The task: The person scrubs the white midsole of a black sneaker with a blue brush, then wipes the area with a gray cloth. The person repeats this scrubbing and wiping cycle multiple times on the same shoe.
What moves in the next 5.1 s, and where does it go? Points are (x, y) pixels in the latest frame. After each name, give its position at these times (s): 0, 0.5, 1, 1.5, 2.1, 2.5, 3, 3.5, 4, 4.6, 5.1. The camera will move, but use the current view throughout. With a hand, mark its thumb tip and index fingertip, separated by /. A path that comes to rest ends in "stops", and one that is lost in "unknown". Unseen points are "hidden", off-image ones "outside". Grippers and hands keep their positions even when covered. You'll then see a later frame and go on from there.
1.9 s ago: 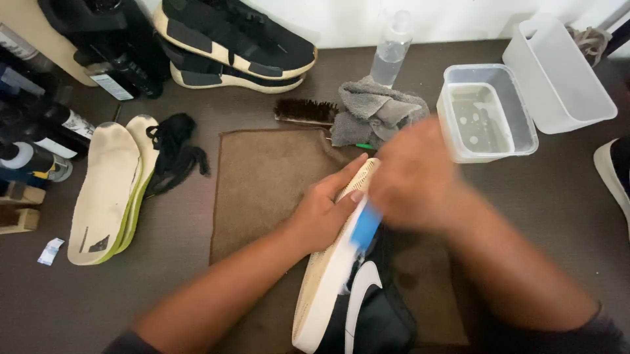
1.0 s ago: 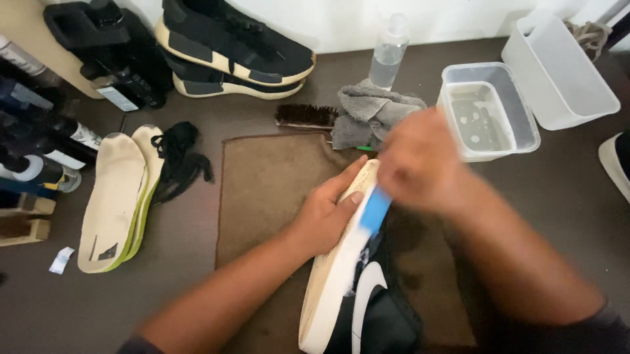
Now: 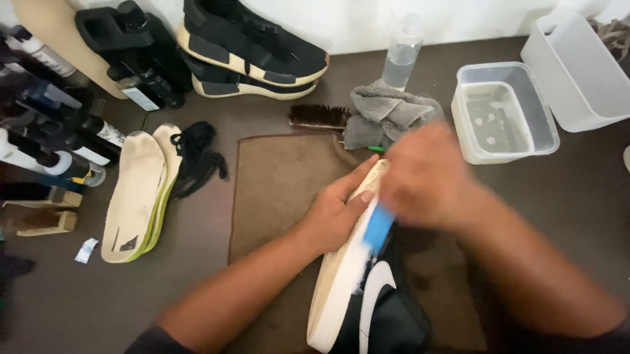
black high-top sneaker with white swoosh: (363, 280) (364, 279) (362, 282) (359, 272) (362, 271) (363, 269) (362, 267) (361, 270) (362, 272) (355, 298) (357, 315)
blue and red scrub brush: (381, 223) (389, 206) (359, 264) (443, 196) (469, 200) (473, 193) (457, 184) (438, 208) stops
gray cloth: (390, 116) (390, 116) (390, 116) (390, 116) (390, 116) (390, 116) (390, 116) (380, 116) (366, 160) (372, 196) (357, 223)
left hand: (369, 188)/(374, 153) (370, 189)/(376, 155) (376, 192)/(381, 157) (346, 180)/(362, 156) (346, 177)/(364, 158) (346, 178)/(363, 158) (348, 180)/(366, 160) (347, 180)/(365, 159) (349, 180)/(364, 161) (343, 180)/(365, 165) (348, 171)/(368, 158)
right hand: (382, 182)/(397, 190) (374, 181)/(391, 191) (341, 229)/(353, 232) (471, 166)/(466, 187) (469, 202)/(478, 194) (469, 205)/(476, 196) (442, 183)/(446, 163) (404, 130)/(406, 105) (370, 179)/(355, 127) (352, 281)/(324, 260) (350, 292)/(342, 263)

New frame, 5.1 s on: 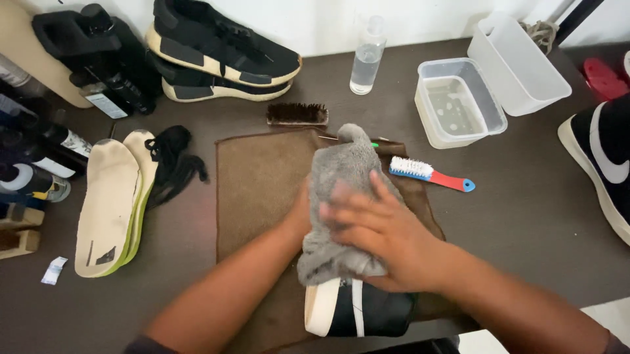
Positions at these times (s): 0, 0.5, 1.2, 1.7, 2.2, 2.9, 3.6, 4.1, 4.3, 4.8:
black high-top sneaker with white swoosh: (352, 295) (356, 259) (351, 260) (350, 233) (352, 258) (349, 244) (347, 251) (353, 249) (351, 250) (348, 249)
gray cloth: (346, 205) (473, 132) (376, 203) (370, 276) (395, 191) (396, 263) (395, 216) (394, 175) (392, 198) (396, 229)
left hand: (331, 160)/(348, 147) (332, 167)/(348, 155) (345, 175)/(351, 160) (340, 167)/(351, 158) (338, 169)/(348, 159) (340, 166)/(351, 159) (336, 164)/(346, 156) stops
right hand: (346, 270)/(336, 242) (550, 65)/(550, 65) (352, 234)/(342, 205) (385, 331)/(344, 306) (369, 215)/(347, 202) (391, 338)/(350, 329) (367, 256)/(344, 247) (395, 185)/(384, 155) (376, 216)/(349, 203) (396, 261)/(374, 243)

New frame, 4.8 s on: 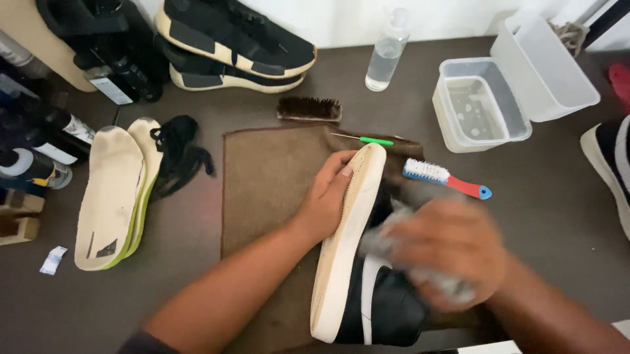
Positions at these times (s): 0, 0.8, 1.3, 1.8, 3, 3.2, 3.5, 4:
black high-top sneaker with white swoosh: (359, 258) (363, 256) (365, 255) (370, 257) (376, 245) (375, 246) (379, 249) (381, 252)
blue and red scrub brush: (447, 180) (447, 180) (447, 180) (448, 175) (467, 199) (451, 215) (444, 220) (452, 209)
gray cloth: (413, 241) (369, 112) (400, 115) stops
left hand: (348, 169)/(363, 158) (344, 164)/(360, 154) (353, 165)/(366, 155) (385, 191)/(385, 149) (435, 174)/(444, 177) (437, 173)/(445, 181) (439, 175)/(454, 182) (440, 178)/(450, 182)
right hand: (417, 279)/(393, 258) (382, 136)/(372, 100) (452, 199)/(455, 173) (454, 189)/(454, 169) (464, 175)/(472, 180) (452, 180)/(461, 194) (454, 179)/(459, 199) (462, 172)/(465, 190)

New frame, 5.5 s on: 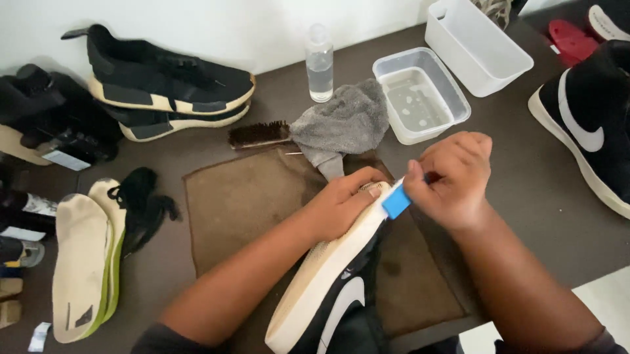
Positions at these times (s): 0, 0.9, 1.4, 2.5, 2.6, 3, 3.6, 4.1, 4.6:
blue and red scrub brush: (406, 195) (347, 272) (376, 239) (373, 242) (407, 190) (408, 187) (356, 263) (407, 194) (372, 237)
right hand: (416, 163)/(422, 179) (350, 240)/(363, 248) (385, 196)/(397, 211) (380, 197)/(394, 211) (409, 156)/(420, 174) (412, 153)/(430, 173) (410, 159)/(422, 178) (410, 158)/(425, 174) (373, 199)/(392, 213)

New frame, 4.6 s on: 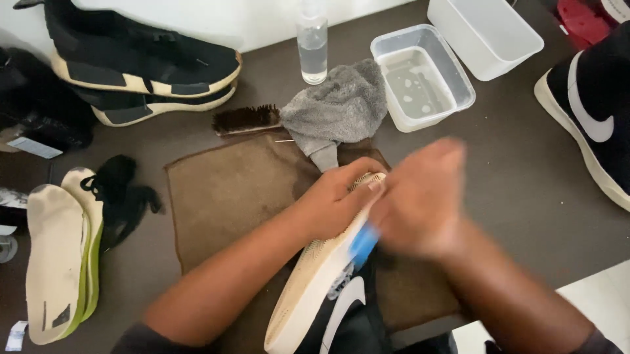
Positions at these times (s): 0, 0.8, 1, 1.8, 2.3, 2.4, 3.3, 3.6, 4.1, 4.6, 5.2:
blue and red scrub brush: (368, 236) (338, 286) (390, 208) (390, 213) (345, 276) (379, 229) (386, 210) (401, 196) (346, 273) (359, 254) (364, 242)
right hand: (371, 195)/(391, 209) (334, 251)/(346, 259) (389, 167)/(413, 189) (368, 205)/(388, 220) (337, 242)/(360, 253) (388, 189)/(401, 203) (401, 163)/(417, 179) (407, 154)/(427, 176) (341, 231)/(359, 246) (362, 218)/(378, 224) (378, 181)/(398, 203)

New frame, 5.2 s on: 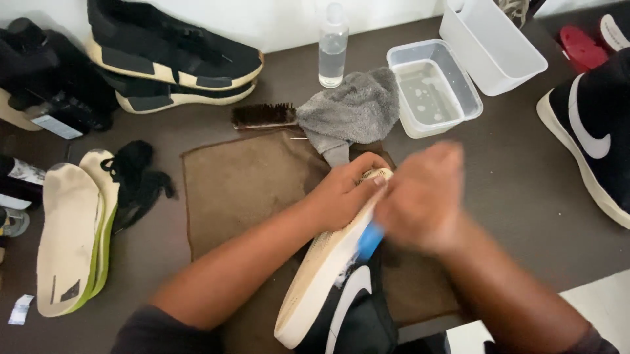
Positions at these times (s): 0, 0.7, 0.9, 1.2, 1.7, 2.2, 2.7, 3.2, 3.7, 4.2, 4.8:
blue and red scrub brush: (374, 234) (403, 196) (354, 261) (348, 262) (358, 251) (403, 183) (351, 259) (367, 241) (409, 178) (368, 235) (395, 195)
right hand: (391, 177)/(408, 199) (410, 155)/(427, 177) (351, 226)/(367, 242) (356, 209)/(368, 234) (364, 228)/(371, 235) (404, 152)/(424, 177) (369, 201)/(381, 222) (373, 190)/(389, 208) (410, 147)/(426, 169) (376, 184)/(389, 202) (393, 170)/(405, 187)

